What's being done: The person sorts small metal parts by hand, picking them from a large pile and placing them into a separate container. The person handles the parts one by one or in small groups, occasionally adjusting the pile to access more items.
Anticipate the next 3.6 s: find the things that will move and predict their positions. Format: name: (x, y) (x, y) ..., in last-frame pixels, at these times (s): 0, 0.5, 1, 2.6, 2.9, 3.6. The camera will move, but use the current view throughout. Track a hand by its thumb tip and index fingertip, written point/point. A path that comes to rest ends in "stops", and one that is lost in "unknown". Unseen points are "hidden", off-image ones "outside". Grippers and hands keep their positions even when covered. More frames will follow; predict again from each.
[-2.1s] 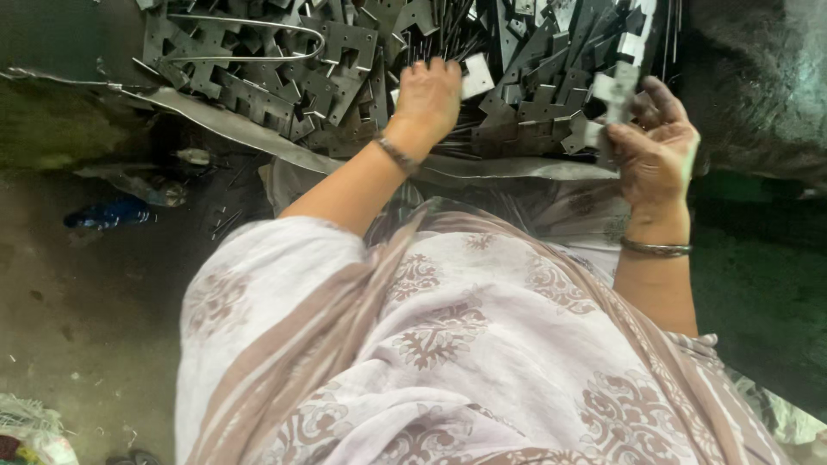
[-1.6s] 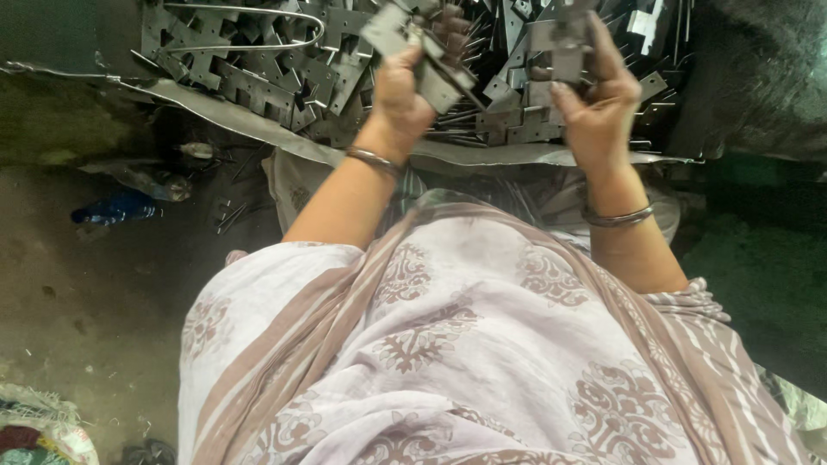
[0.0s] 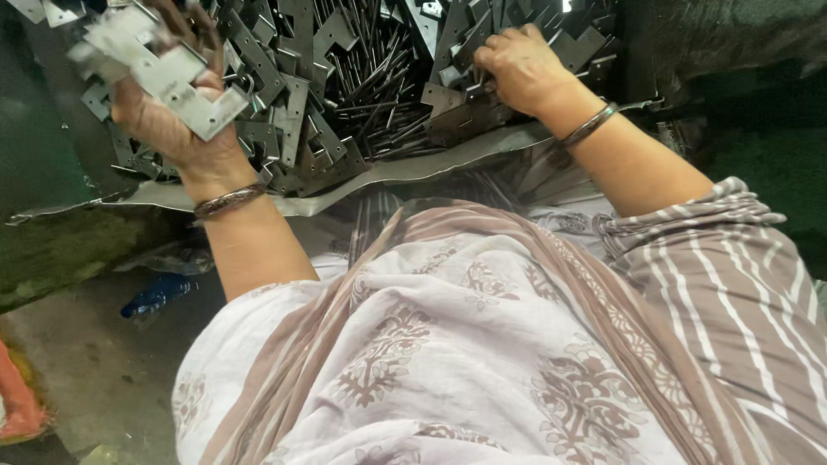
notched steel hinge leaf: (174, 78) (352, 94) (373, 96) hidden hidden hidden
notched steel hinge leaf: hidden (498, 103) (521, 39) hidden hidden hidden
notched steel hinge leaf: hidden hidden hidden (269, 20) (287, 30) (315, 41)
left hand: (135, 59)/outside (353, 85)/(351, 83) (388, 115)/(372, 80) (306, 45)/(257, 28) (300, 43)/(269, 20) (246, 12)/(273, 19)
right hand: (499, 85)/(489, 69) (530, 98)/(511, 56) (546, 57)/(552, 29) unknown

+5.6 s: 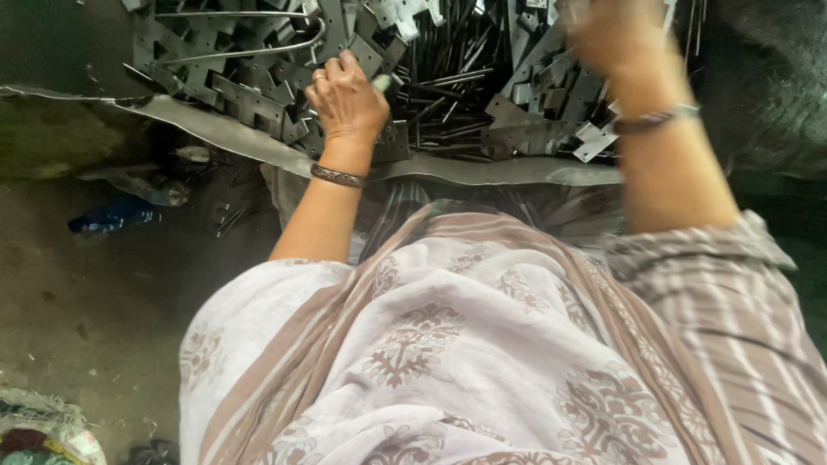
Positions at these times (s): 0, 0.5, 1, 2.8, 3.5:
notched steel hinge leaf: (359, 62) (372, 92) (364, 90) hidden hidden
notched steel hinge leaf: hidden hidden hidden (399, 98) (478, 70)
left hand: (368, 90)/(349, 68) (377, 88)/(371, 77) (331, 94)/(337, 74) (375, 109)/(375, 86) (468, 71)/(474, 64)
right hand: (579, 8)/(590, 6) outside outside unknown

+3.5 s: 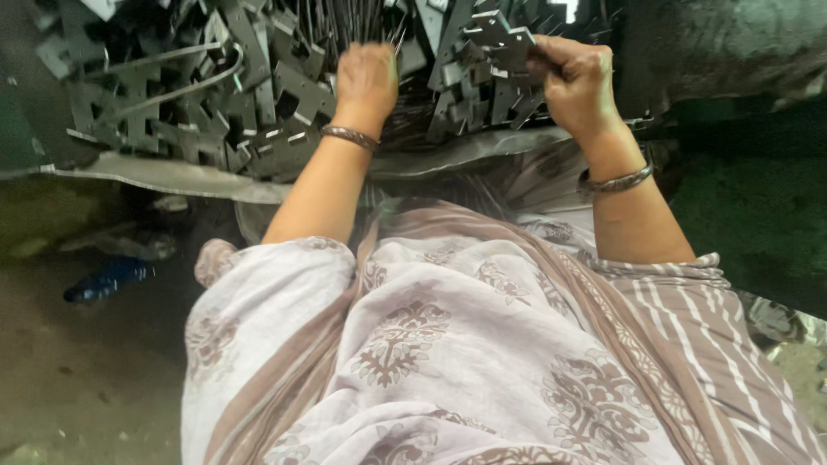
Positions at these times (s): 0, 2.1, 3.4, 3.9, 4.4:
notched steel hinge leaf: hidden (256, 48) (444, 147) hidden hidden
left hand: (385, 64)/(389, 55) (229, 30)/(249, 20) (424, 102)/(457, 106) (379, 112)/(376, 47) (358, 75)/(366, 60)

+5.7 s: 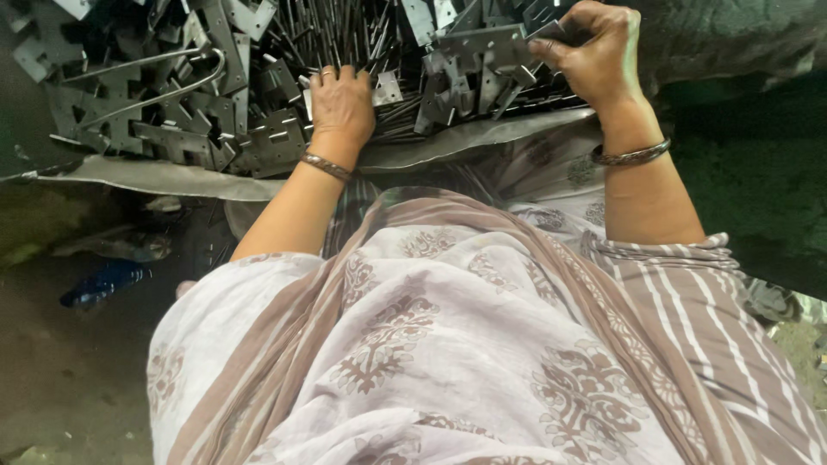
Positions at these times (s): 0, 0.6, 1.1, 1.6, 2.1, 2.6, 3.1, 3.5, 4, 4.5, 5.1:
notched steel hinge leaf: (355, 93) (388, 92) hidden hidden hidden hidden hidden hidden hidden hidden hidden
notched steel hinge leaf: (491, 48) (426, 75) hidden hidden hidden hidden hidden hidden hidden hidden hidden
notched steel hinge leaf: hidden hidden (300, 105) (272, 62) (257, 86) (215, 93) (174, 114) (339, 113) hidden hidden hidden
notched steel hinge leaf: hidden hidden hidden hidden hidden (385, 128) (379, 83) (340, 62) hidden hidden hidden
notched steel hinge leaf: hidden hidden hidden hidden hidden hidden hidden hidden (297, 104) (260, 71) (340, 92)
left hand: (360, 100)/(362, 86) (361, 74)/(393, 55) (304, 147)/(313, 146) (280, 62)/(280, 45) (263, 89)/(255, 61) (199, 88)/(164, 76) (182, 131)/(145, 78) (298, 90)/(334, 73) (310, 140)/(277, 63) (220, 61)/(230, 42) (353, 89)/(355, 80)
right hand: (535, 41)/(557, 29) (439, 111)/(434, 73) unknown

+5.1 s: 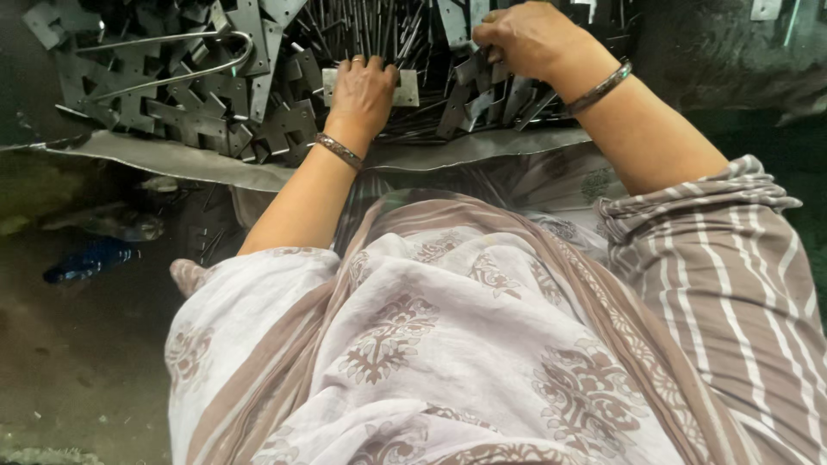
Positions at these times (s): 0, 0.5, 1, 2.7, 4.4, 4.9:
notched steel hinge leaf: (370, 88) (326, 61) (434, 123) hidden hidden hidden
notched steel hinge leaf: (491, 54) (581, 26) (487, 85) hidden hidden hidden
notched steel hinge leaf: hidden hidden hidden (316, 72) (555, 53) hidden
left hand: (383, 86)/(386, 77) (336, 39)/(341, 28) (426, 94)/(458, 87) outside/(287, 8) (381, 129)/(356, 89) (312, 115)/(299, 98)
right hand: (496, 50)/(486, 45) (584, 45)/(613, 20) (517, 116)/(487, 107) (484, 86)/(469, 73) (591, 65)/(581, 28) unknown

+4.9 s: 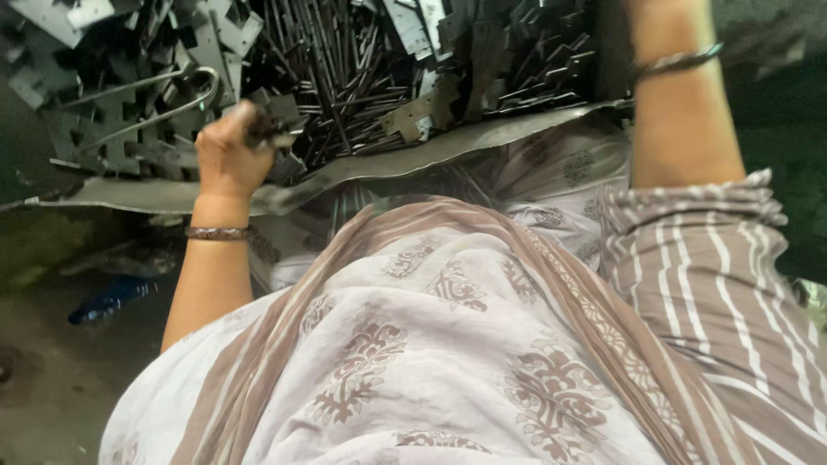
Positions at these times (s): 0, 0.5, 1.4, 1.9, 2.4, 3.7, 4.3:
brownish notched hinge leaf: (419, 114) (409, 128) (387, 97) hidden hidden hidden hidden
notched steel hinge leaf: (269, 129) (273, 87) (362, 72) hidden hidden hidden hidden
notched steel hinge leaf: hidden hidden hidden (263, 155) (218, 76) (322, 110) (289, 98)
notched steel hinge leaf: hidden hidden hidden hidden hidden (381, 37) (459, 53)
left hand: (277, 134)/(259, 120) (292, 92)/(302, 80) (372, 59)/(374, 47) (275, 192)/(276, 161) (241, 111)/(231, 99) (333, 109)/(335, 86) (310, 107)/(306, 76)

